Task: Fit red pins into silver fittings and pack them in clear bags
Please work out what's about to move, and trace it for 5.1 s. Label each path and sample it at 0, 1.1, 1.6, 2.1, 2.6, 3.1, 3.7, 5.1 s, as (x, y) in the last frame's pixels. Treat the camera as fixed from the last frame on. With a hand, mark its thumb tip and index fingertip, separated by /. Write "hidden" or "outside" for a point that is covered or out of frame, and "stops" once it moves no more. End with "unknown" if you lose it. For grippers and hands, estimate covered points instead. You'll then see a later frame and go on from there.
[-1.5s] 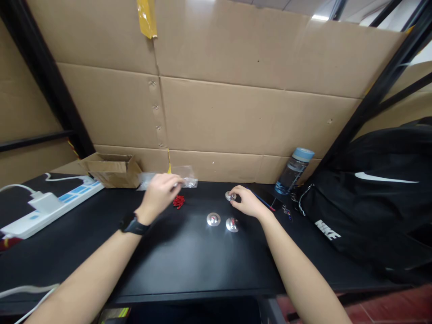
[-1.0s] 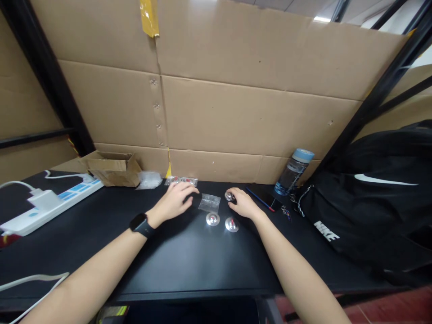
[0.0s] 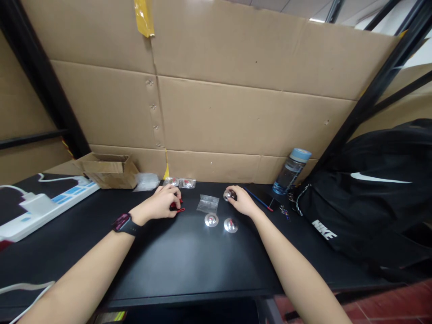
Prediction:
round silver fitting with red pin: (211, 221) (211, 221) (211, 221) (211, 221) (211, 221) (211, 221) (209, 221) (209, 201)
round silver fitting: (228, 194) (211, 198) (203, 200) (204, 202) (204, 203) (201, 212) (199, 221) (205, 201)
small red pin: (181, 210) (201, 198) (201, 199) (203, 202) (204, 204) (205, 210) (202, 215) (201, 200)
left hand: (177, 211)/(178, 210) (200, 198)/(200, 200) (200, 199)/(202, 201) (201, 200)/(202, 201) (201, 202)/(202, 202) (202, 215)/(206, 210) (204, 216)/(202, 218) (202, 200)/(203, 202)
right hand: (230, 199)/(226, 191) (210, 208)/(209, 191) (202, 211)/(209, 199) (205, 205)/(206, 206) (206, 206)/(205, 210) (209, 210)/(209, 214) (209, 218)/(206, 218) (211, 201)/(210, 203)

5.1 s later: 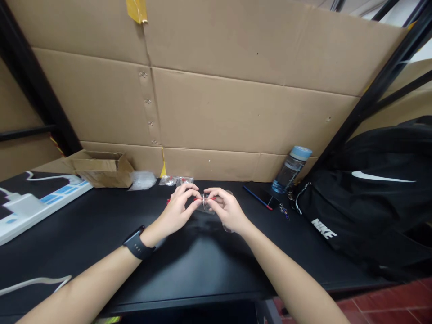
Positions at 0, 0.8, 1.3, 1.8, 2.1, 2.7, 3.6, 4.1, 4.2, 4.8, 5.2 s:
round silver fitting with red pin: (207, 201) (223, 196) (218, 205) (211, 206) (209, 204) (207, 200) (206, 204) (206, 207) (206, 207) (208, 205) (210, 208)
round silver fitting: (203, 201) (220, 196) (218, 205) (211, 206) (208, 204) (207, 200) (206, 204) (207, 204) (207, 204) (208, 205) (210, 208)
small red pin: (198, 200) (215, 197) hidden hidden hidden hidden hidden hidden hidden hidden hidden
left hand: (200, 200)/(200, 201) (202, 218)/(208, 210) (203, 220)/(209, 212) (205, 227)/(214, 216) (206, 228)/(214, 217) (195, 205)/(206, 203) (199, 206)/(202, 199) (200, 211)/(203, 205) (199, 208)/(201, 206) (201, 204)/(198, 208) (204, 217)/(208, 210)
right hand: (209, 200)/(208, 202) (218, 198)/(215, 187) (216, 211)/(212, 201) (214, 214)/(210, 203) (213, 209)/(210, 200) (217, 201)/(212, 194) (216, 207)/(211, 200) (213, 213)/(212, 207) (213, 210)/(212, 207) (212, 203)/(217, 212) (213, 203)/(220, 209)

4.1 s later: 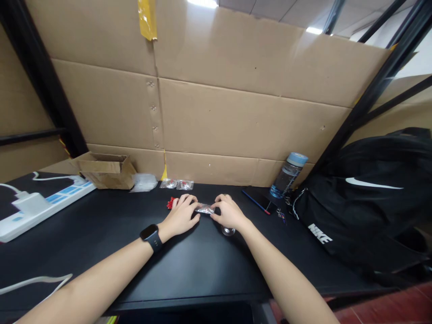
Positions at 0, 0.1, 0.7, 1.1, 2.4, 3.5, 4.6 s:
clear plastic bag: (205, 210) (205, 210) (207, 208) (209, 211) (201, 185) stops
round silver fitting with red pin: (205, 210) (205, 210) (207, 208) (209, 211) (201, 185) stops
round silver fitting: hidden hidden hidden hidden (226, 199) (220, 204) (211, 199)
left hand: (199, 214)/(203, 208) (198, 211)/(200, 208) (200, 206)/(197, 211) (203, 219)/(207, 213) (198, 227)/(205, 219) (172, 203)/(170, 201) (194, 200)/(197, 201)
right hand: (212, 216)/(211, 210) (212, 213)/(211, 210) (211, 206)/(216, 215) (212, 206)/(218, 213) (223, 198)/(218, 190) (221, 210)/(216, 201) (212, 207)/(209, 192)

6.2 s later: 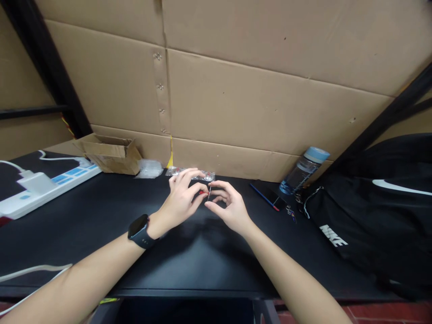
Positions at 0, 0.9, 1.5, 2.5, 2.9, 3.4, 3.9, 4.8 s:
round silver fitting with red pin: (234, 223) (234, 223) (234, 223) (234, 222) (225, 216) (215, 198) (211, 198) (216, 197)
round silver fitting: (209, 193) (208, 194) (206, 203) (208, 211) (210, 207) (210, 197) (208, 198) (213, 197)
small red pin: (203, 192) (205, 193) (209, 200) (207, 210) (207, 206) (205, 196) (204, 196) (207, 198)
left hand: (204, 191)/(205, 192) (204, 192)/(206, 193) (209, 205)/(212, 197) (208, 209)/(207, 211) (207, 206)/(206, 208) (208, 198)/(207, 198) (206, 198)/(206, 197) unknown
right hand: (207, 205)/(211, 185) (211, 198)/(211, 195) (213, 199)/(213, 201) (238, 219)/(233, 219) (231, 215)/(228, 216) (214, 199)/(216, 198) (212, 200)/(208, 190) (212, 205)/(212, 191)

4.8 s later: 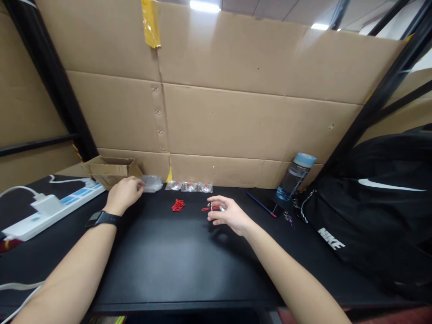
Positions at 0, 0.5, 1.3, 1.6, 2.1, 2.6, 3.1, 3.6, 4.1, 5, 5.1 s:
clear plastic bag: hidden (212, 216) (212, 218) (212, 221) (211, 222) (208, 218) (206, 216) (204, 217) (216, 225) (208, 208) (209, 209)
round silver fitting with red pin: (212, 207) (231, 191) (228, 221) (226, 221) (215, 222) (210, 218) (208, 213) (203, 210) (212, 216) (209, 213) (210, 213)
round silver fitting: (210, 207) (229, 191) (227, 221) (225, 221) (214, 223) (209, 219) (209, 213) (203, 210) (205, 211) (210, 213) (210, 213)
small red pin: (205, 209) (225, 192) hidden hidden hidden hidden hidden hidden hidden hidden hidden
right hand: (209, 215)/(209, 201) (226, 196)/(226, 184) (229, 235)/(227, 223) (228, 233)/(227, 223) (222, 226)/(214, 218) (217, 225)/(214, 218) (211, 216)/(212, 207) (208, 216)/(207, 204) (219, 219)/(216, 212) (215, 211)/(220, 206) (216, 212)/(220, 203)

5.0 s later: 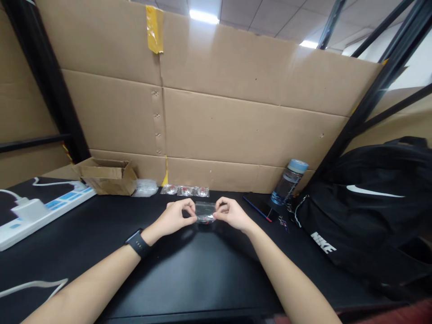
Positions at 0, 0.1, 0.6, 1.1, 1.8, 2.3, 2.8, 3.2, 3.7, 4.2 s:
clear plastic bag: (205, 213) (206, 214) (205, 222) (204, 222) (204, 220) (205, 213) (223, 193) (217, 193) stops
round silver fitting with red pin: (207, 218) (207, 219) (205, 223) (204, 222) (205, 220) (206, 213) (223, 193) (217, 193) stops
round silver fitting: (207, 218) (207, 219) (205, 223) (204, 222) (205, 220) (206, 213) (223, 193) (217, 193) stops
small red pin: hidden hidden hidden hidden hidden hidden hidden hidden (179, 208) (189, 211)
left hand: (198, 218)/(195, 214) (198, 217)/(196, 211) (192, 224)/(202, 217) (196, 225)/(204, 222) (196, 221)/(201, 215) (198, 214)/(199, 203) (172, 197)/(175, 195) (175, 206)/(177, 205) (179, 207)/(179, 208) (190, 210)/(189, 212)
right hand: (212, 217)/(216, 211) (213, 218)/(217, 208) (215, 221)/(210, 220) (212, 231)/(208, 221) (212, 224)/(208, 217) (209, 217)/(209, 212) (226, 196)/(227, 194) (222, 194)/(224, 188) (218, 213)/(218, 202) (223, 215)/(220, 206)

